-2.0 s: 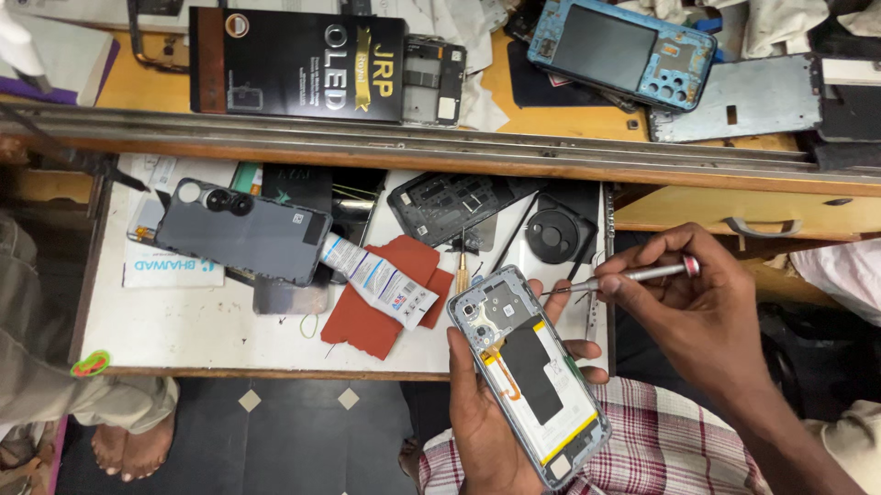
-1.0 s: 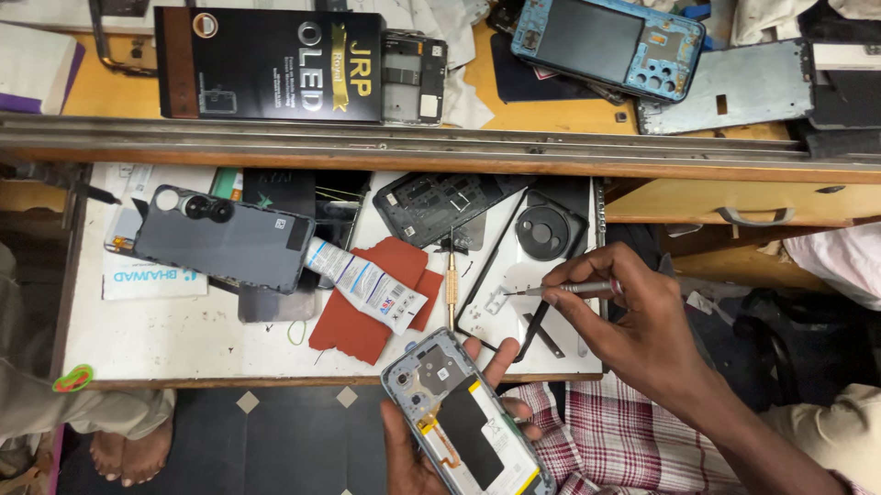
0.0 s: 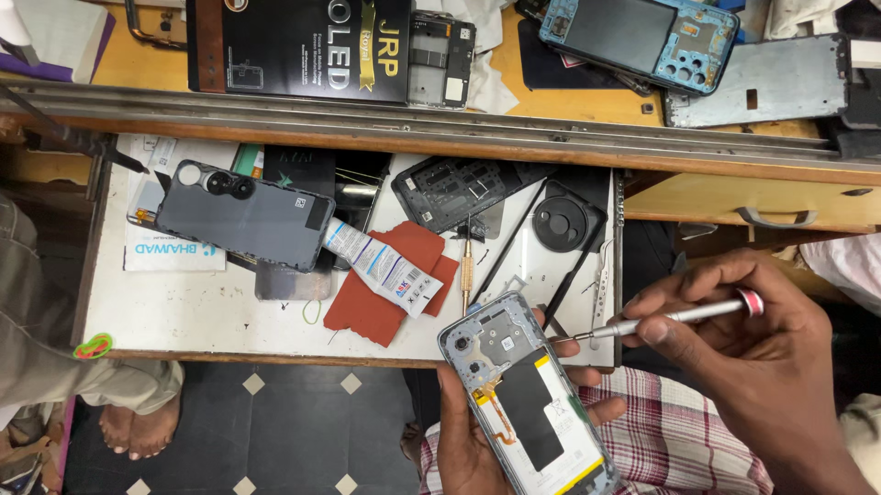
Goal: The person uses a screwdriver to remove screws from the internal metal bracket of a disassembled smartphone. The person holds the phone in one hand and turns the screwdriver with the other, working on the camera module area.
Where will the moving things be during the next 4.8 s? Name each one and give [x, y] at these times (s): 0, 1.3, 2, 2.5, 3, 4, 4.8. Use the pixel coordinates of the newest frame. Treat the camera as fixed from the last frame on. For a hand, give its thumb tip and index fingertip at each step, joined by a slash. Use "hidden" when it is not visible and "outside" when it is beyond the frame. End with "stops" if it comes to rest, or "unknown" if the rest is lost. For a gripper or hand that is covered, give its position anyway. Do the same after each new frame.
opened smartphone with exposed battery: [527, 403] [540, 415] [537, 433] [537, 426] stops
silver screwdriver with red cap: [661, 320] [665, 328] [679, 369] [697, 364] [709, 375] [712, 409] [699, 407]
left hand: [441, 371]/[527, 320] [446, 378]/[547, 332] [564, 387]/[557, 370] [556, 388]/[552, 362] [563, 383]/[556, 364] [566, 386]/[571, 379] [563, 381]/[556, 375]
right hand: [659, 322]/[691, 297] [657, 330]/[684, 304] [665, 381]/[702, 353] [695, 371]/[729, 342] [698, 385]/[731, 348] [682, 416]/[725, 381] [675, 417]/[720, 394]

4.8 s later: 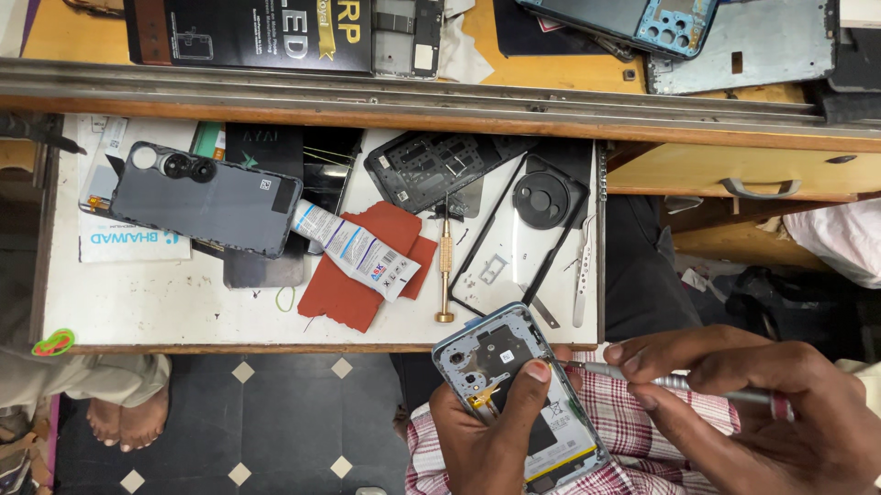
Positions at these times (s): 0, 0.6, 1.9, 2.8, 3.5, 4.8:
opened smartphone with exposed battery: [519, 403] [518, 400] [497, 390] [481, 397] [476, 404] [504, 394]
silver screwdriver with red cap: [681, 382] [678, 380] [620, 343] [613, 360] [560, 274] [618, 347]
left hand: [545, 360]/[538, 355] [542, 363]/[534, 356] [514, 353]/[508, 331] [497, 355]/[487, 331] [489, 358]/[480, 334] [526, 366]/[526, 337]
right hand: [657, 393]/[703, 368] [657, 394]/[697, 369] [559, 365]/[583, 307] [571, 384]/[580, 362] [551, 279]/[563, 269] [599, 360]/[632, 337]

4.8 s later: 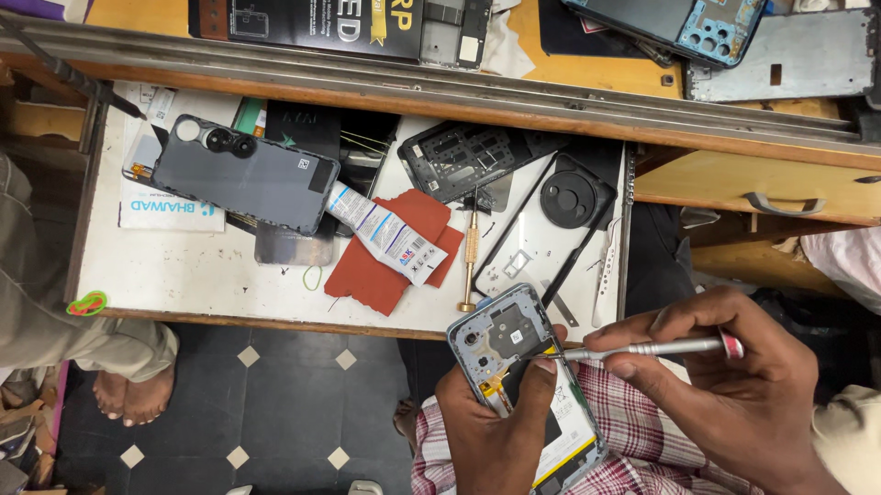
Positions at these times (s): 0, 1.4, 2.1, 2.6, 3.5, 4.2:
silver screwdriver with red cap: [647, 349] [669, 351] [662, 364] [661, 370] [631, 377] [628, 357]
left hand: [552, 361]/[552, 334] [535, 361]/[542, 350] [542, 367]/[553, 356] [544, 364]/[553, 357] [544, 361]/[554, 329] [532, 356]/[543, 322]
right hand: [626, 360]/[662, 340] [653, 361]/[686, 339] [640, 374]/[674, 347] [638, 378]/[675, 356] [622, 439]/[626, 389] [615, 390]/[607, 338]

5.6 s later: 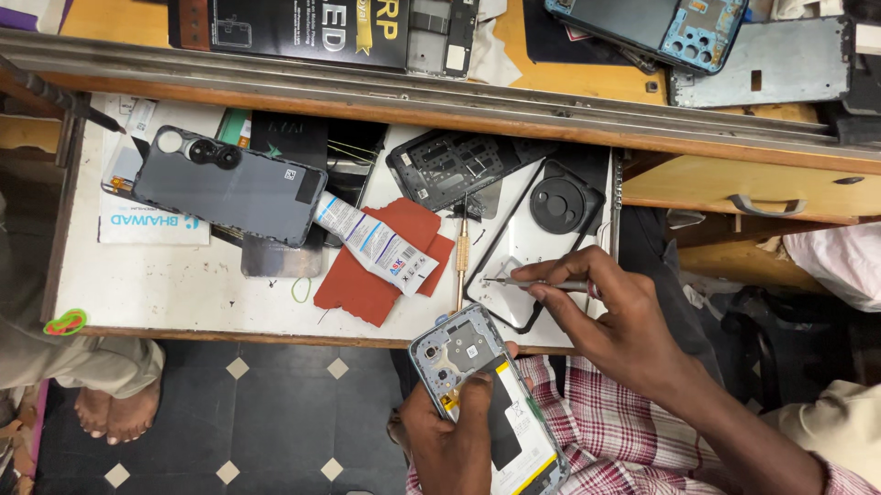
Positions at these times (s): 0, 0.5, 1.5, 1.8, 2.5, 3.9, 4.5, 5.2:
opened smartphone with exposed battery: [487, 407] [492, 400] [522, 388] [526, 395] [550, 411] [546, 405] stops
silver screwdriver with red cap: [548, 283] [591, 281] [633, 346] [656, 330] [659, 282] [661, 285] [668, 311] [655, 306]
left hand: [486, 380]/[494, 350] [487, 368]/[495, 337] [519, 361]/[525, 334] [531, 374]/[543, 343] [553, 387]/[570, 349] [549, 381]/[569, 345] [556, 388]/[562, 361] [545, 391]/[557, 356]
right hand: [543, 295]/[553, 284] [591, 276]/[603, 271] [628, 353]/[655, 336] [656, 327]/[686, 317] [673, 270]/[676, 265] [667, 282]/[683, 264] [651, 352]/[688, 284] [637, 349]/[667, 298]

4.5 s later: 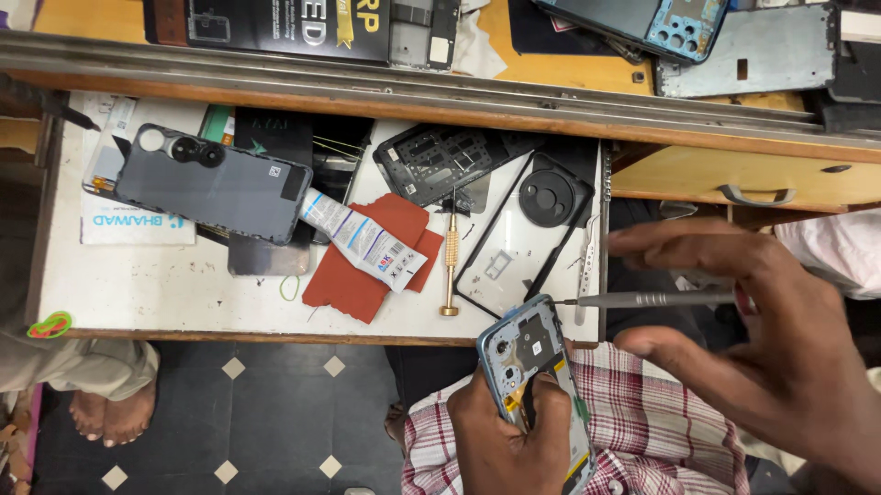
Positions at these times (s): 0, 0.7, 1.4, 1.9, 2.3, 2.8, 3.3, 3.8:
opened smartphone with exposed battery: [537, 399] [532, 400] [536, 404] [528, 397] [529, 393] [540, 387] [542, 384] [546, 379]
silver screwdriver with red cap: [654, 300] [640, 295] [636, 294] [686, 306] [668, 358] [684, 339] [743, 333] [635, 380]
left hand: [545, 380]/[551, 352] [535, 383]/[547, 347] [540, 384]/[553, 349] [528, 377]/[541, 335] [528, 373]/[534, 341] [533, 364]/[542, 336] [539, 361]/[552, 332] [535, 336]/[548, 360]
right hand: [637, 342]/[673, 272] [623, 339]/[653, 287] [612, 305]/[658, 285] [661, 302]/[713, 294] [653, 357]/[694, 337] [663, 346]/[710, 321] [714, 296]/[738, 278] [581, 369]/[571, 337]

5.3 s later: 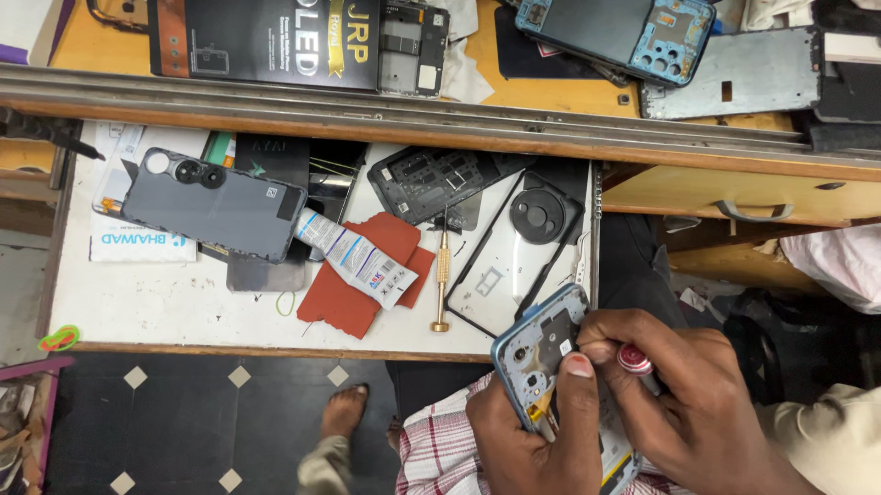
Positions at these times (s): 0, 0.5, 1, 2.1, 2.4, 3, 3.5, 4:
opened smartphone with exposed battery: [567, 396] [570, 394] [570, 403] [563, 404] [554, 410] [552, 413] [553, 412] [560, 416]
silver screwdriver with red cap: [657, 391] [656, 387] [662, 380] [733, 364] [748, 368] [741, 364] [720, 343] [735, 330]
right hand: [594, 352]/[587, 329] [612, 362]/[600, 329] [604, 362]/[592, 336] [681, 299]/[677, 314] [701, 281]/[680, 297] [681, 304]/[675, 307] [680, 277]/[690, 292] [715, 322]/[782, 270]

